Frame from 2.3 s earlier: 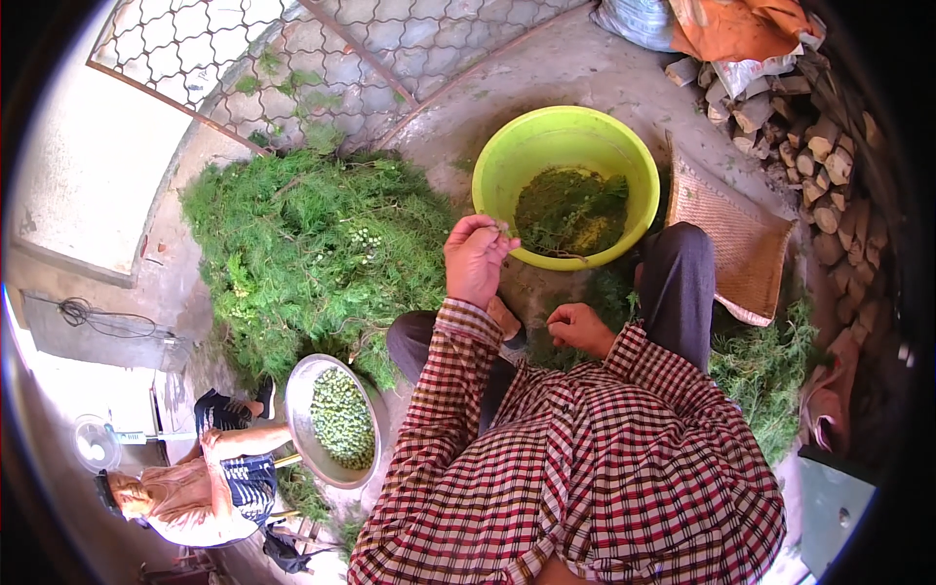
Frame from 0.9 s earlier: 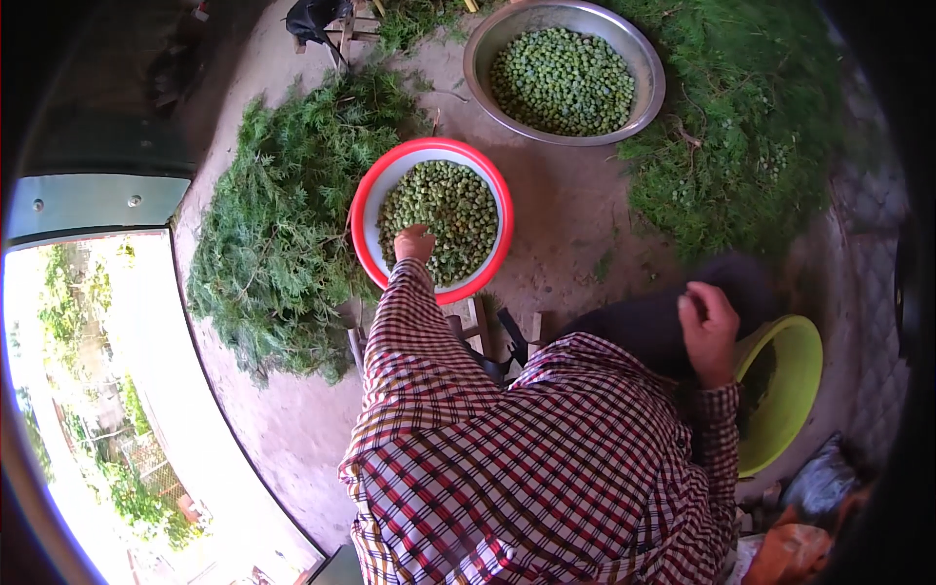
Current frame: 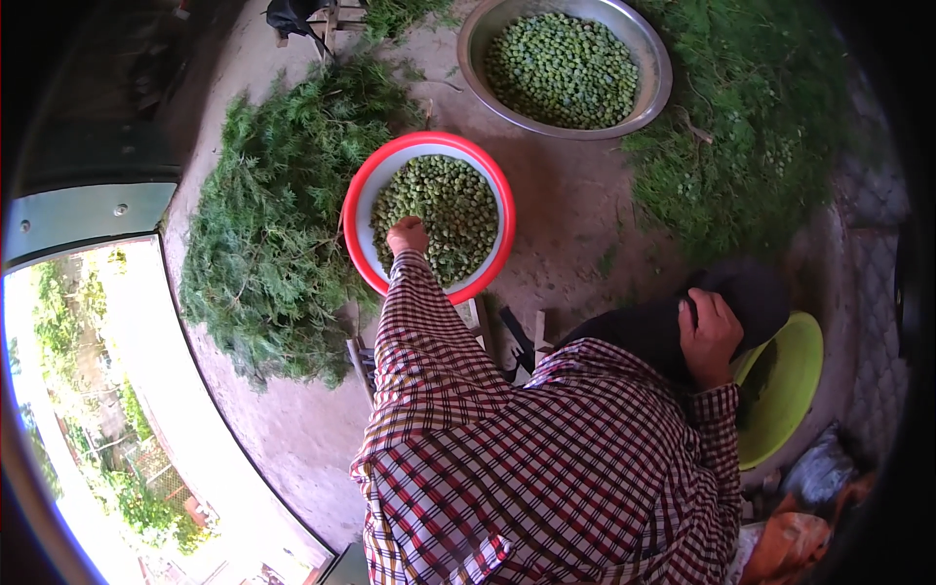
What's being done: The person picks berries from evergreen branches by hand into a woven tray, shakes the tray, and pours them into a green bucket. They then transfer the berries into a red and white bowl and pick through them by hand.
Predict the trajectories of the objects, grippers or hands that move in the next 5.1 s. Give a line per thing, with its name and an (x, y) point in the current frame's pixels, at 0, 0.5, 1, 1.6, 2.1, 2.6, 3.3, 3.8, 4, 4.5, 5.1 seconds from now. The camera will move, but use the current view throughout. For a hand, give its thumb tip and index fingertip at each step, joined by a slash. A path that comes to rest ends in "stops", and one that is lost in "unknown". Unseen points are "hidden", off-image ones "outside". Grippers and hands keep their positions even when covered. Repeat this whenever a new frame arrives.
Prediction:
left hand: (414, 224)/(416, 219) (419, 212)/(411, 209) (408, 233)/(404, 224) (423, 237)/(418, 238) (422, 223)/(416, 224) (425, 212)/(426, 206) (420, 220)/(413, 221) (452, 238)/(449, 231) (433, 235)/(431, 237) (454, 268)/(440, 261) (457, 233)/(456, 237)

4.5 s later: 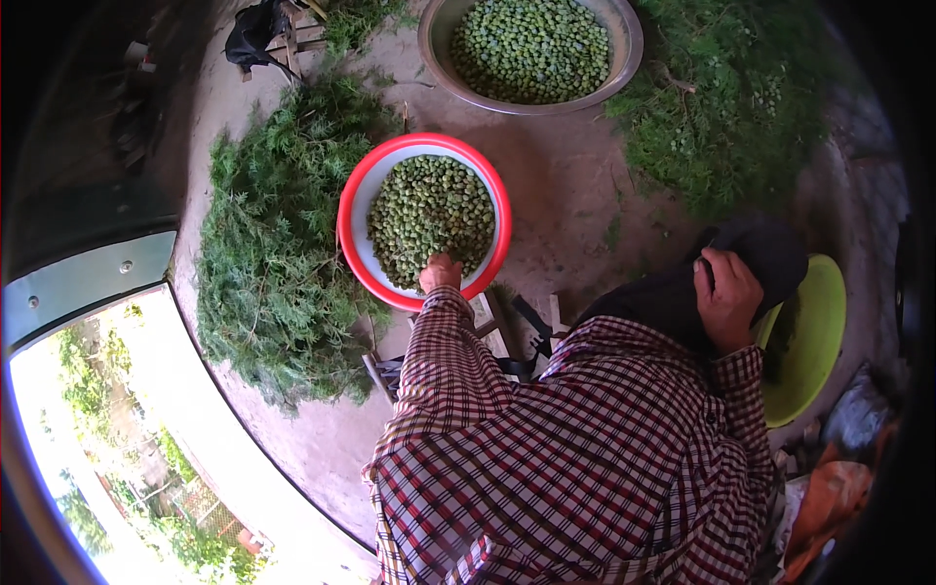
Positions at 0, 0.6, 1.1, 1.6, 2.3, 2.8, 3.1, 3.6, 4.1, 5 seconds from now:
small bunch of evergreen sprigs: hidden (451, 254) (694, 247) (764, 325) (792, 399) hidden hidden hidden hidden hidden
left hand: (460, 264)/(446, 260) (455, 230)/(455, 234) (687, 229)/(701, 228) (764, 314)/(762, 322) (803, 353)/(798, 359) (751, 430)/(751, 425) (734, 443)/(748, 446) (718, 527)/(732, 533) (687, 538)/(686, 538) (678, 526)/(677, 521)
right hand: (703, 262)/(709, 252) (702, 258)/(709, 249) (719, 301)/(750, 233) (765, 340)/(775, 326) (795, 406)/(797, 405) (769, 430)/(764, 409) (748, 445)/(749, 430) (671, 572)/(678, 565) (699, 510)/(697, 520) (704, 507)/(704, 519)

